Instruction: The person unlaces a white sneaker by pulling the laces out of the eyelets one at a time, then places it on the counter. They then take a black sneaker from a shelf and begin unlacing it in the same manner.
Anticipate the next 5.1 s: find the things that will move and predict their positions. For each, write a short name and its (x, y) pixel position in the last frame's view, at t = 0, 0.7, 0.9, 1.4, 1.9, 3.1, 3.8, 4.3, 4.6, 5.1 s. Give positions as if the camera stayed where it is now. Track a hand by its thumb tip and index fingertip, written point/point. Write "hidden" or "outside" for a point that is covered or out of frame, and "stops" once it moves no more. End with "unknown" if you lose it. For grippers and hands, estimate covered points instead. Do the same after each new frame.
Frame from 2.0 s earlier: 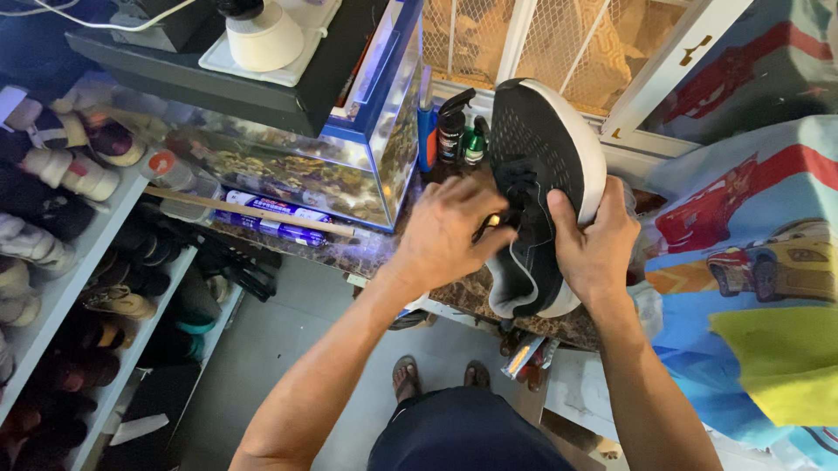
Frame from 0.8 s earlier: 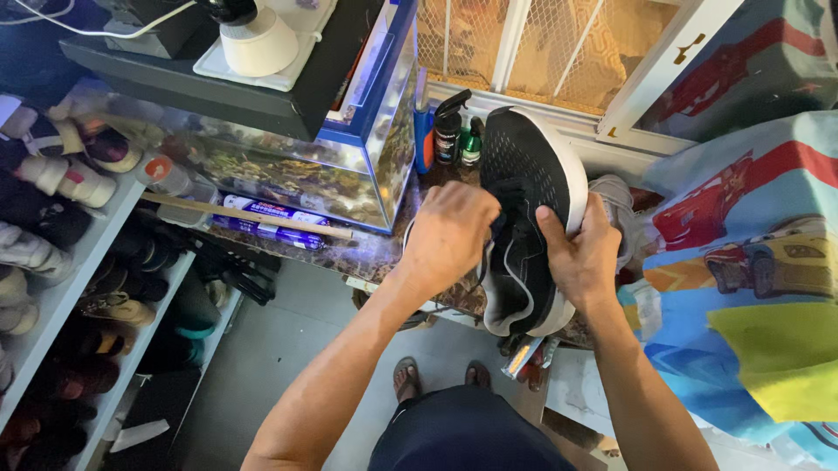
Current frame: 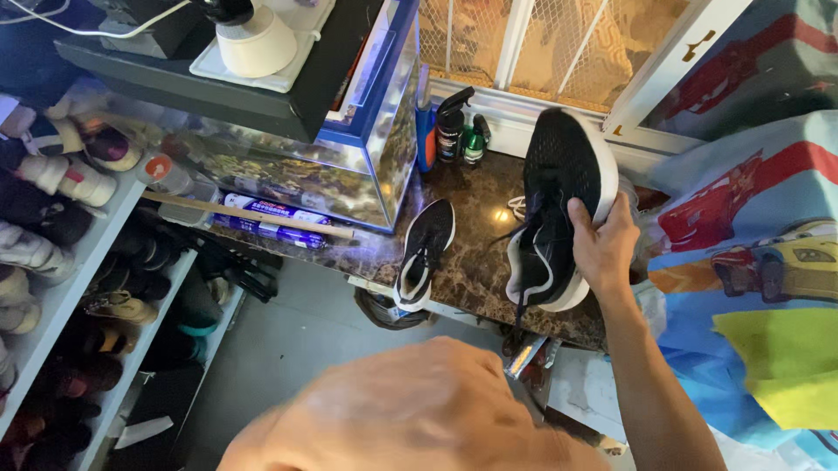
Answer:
black sneaker with white sole: (560, 209) (566, 191) (555, 198) (552, 190) (551, 198) (521, 192) (519, 199) (524, 198) (541, 197) (544, 202)
left hand: (544, 417)/(543, 410) (497, 215)/(502, 190) (488, 211)/(499, 199) (537, 231)/(510, 229) (451, 188)/(449, 195) (510, 231)/(494, 234) (469, 281)/(485, 243) (450, 248)/(463, 193) (440, 270)/(469, 231) (407, 233)/(415, 183)
right hand: (574, 202)/(599, 199) (580, 190)/(609, 182) (572, 191)/(596, 182) (563, 191)/(595, 177) (564, 191)/(595, 179) (532, 195)/(565, 172) (529, 195)/(555, 176) (534, 195)/(560, 179) (551, 190)/(576, 182) (551, 194)/(572, 188)

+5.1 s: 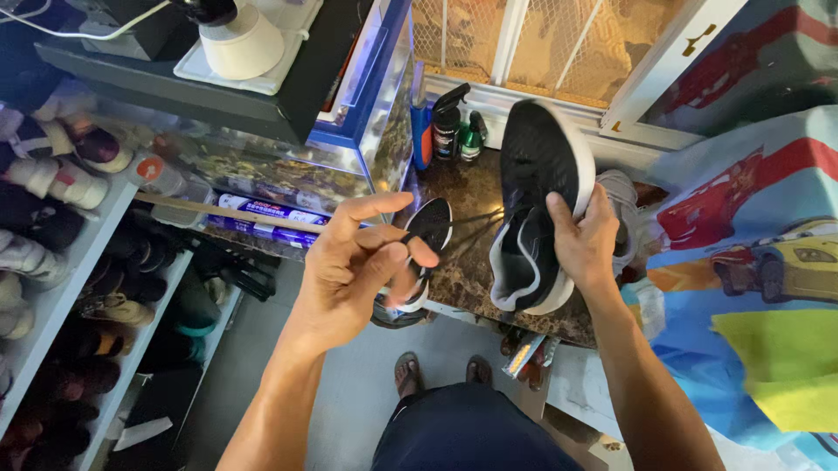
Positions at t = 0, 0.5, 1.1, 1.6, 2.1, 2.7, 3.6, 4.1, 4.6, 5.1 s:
black sneaker with white sole: (541, 205) (541, 213) (538, 209) (534, 210) (535, 213) (529, 221) (534, 215) stops
left hand: (398, 243)/(406, 193) (458, 406)/(507, 343) (483, 223)/(479, 181) (503, 237)/(522, 210) (493, 204)/(494, 192) (497, 220)/(502, 199) (503, 225)/(525, 204) (447, 185)/(460, 151) (486, 214)/(497, 196) (496, 207)/(496, 198)

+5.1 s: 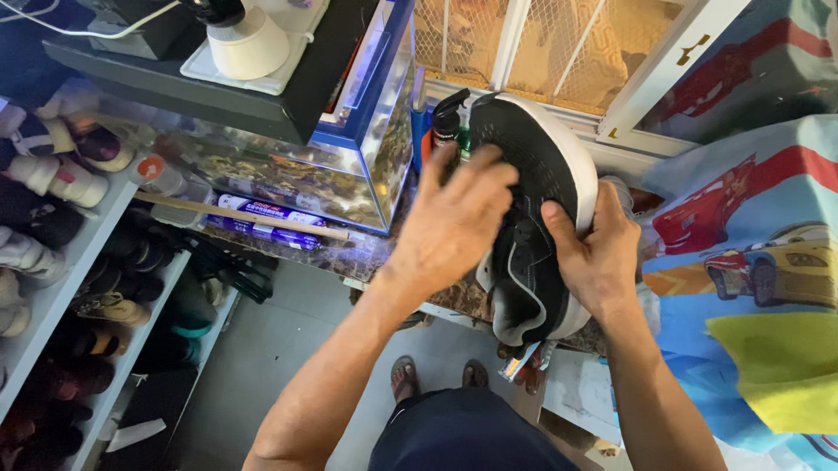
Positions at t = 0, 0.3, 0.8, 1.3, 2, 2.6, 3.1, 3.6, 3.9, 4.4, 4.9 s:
black sneaker with white sole: (533, 216) (548, 212) (540, 221) (540, 220) (548, 220) (550, 212) (545, 197) (541, 199) (531, 195) (525, 199) (553, 185)
left hand: (494, 207)/(495, 198) (366, 148)/(369, 140) (344, 155)/(339, 141) (506, 216)/(513, 201) (453, 180)/(430, 172) (504, 237)/(500, 226) (532, 291)/(539, 279) (511, 219)/(493, 212) (499, 206)/(493, 201) (496, 228)/(498, 207) (477, 274)/(478, 267)
right hand: (547, 202)/(575, 198) (564, 200)/(589, 186) (558, 207)/(583, 191) (553, 211)/(580, 201) (564, 210)/(591, 192) (566, 208)/(587, 195) (561, 203)/(590, 188) (556, 201)/(584, 190) (542, 207)/(579, 187) (541, 197)/(573, 180) (564, 177)/(589, 173)

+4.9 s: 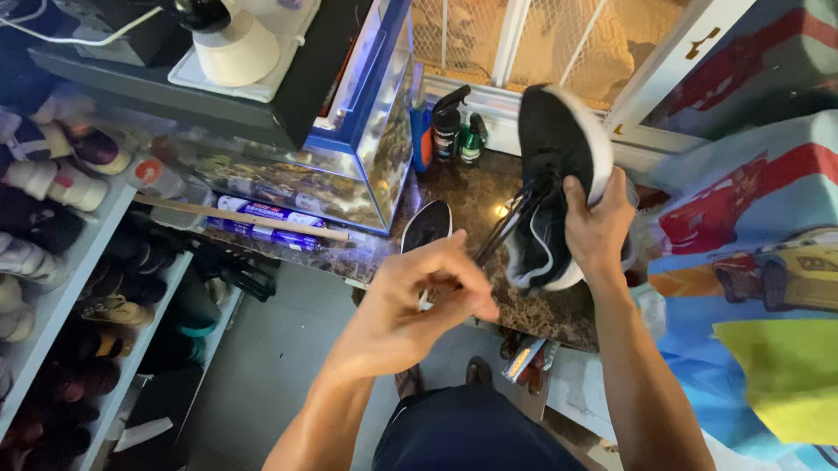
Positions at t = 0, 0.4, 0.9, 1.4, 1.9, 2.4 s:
black sneaker with white sole: (557, 187) (549, 190) (563, 207) (539, 199) (533, 201) (504, 196)
left hand: (477, 286)/(478, 279) (410, 267)/(408, 238) (313, 362)/(335, 322) (508, 230)/(482, 181) (481, 223)/(482, 192) (479, 258)/(458, 172)
right hand: (568, 179)/(594, 174) (566, 186)/(594, 175) (576, 202)/(599, 199) (557, 198)/(569, 180) (576, 190)/(552, 173) (536, 202)/(581, 167)

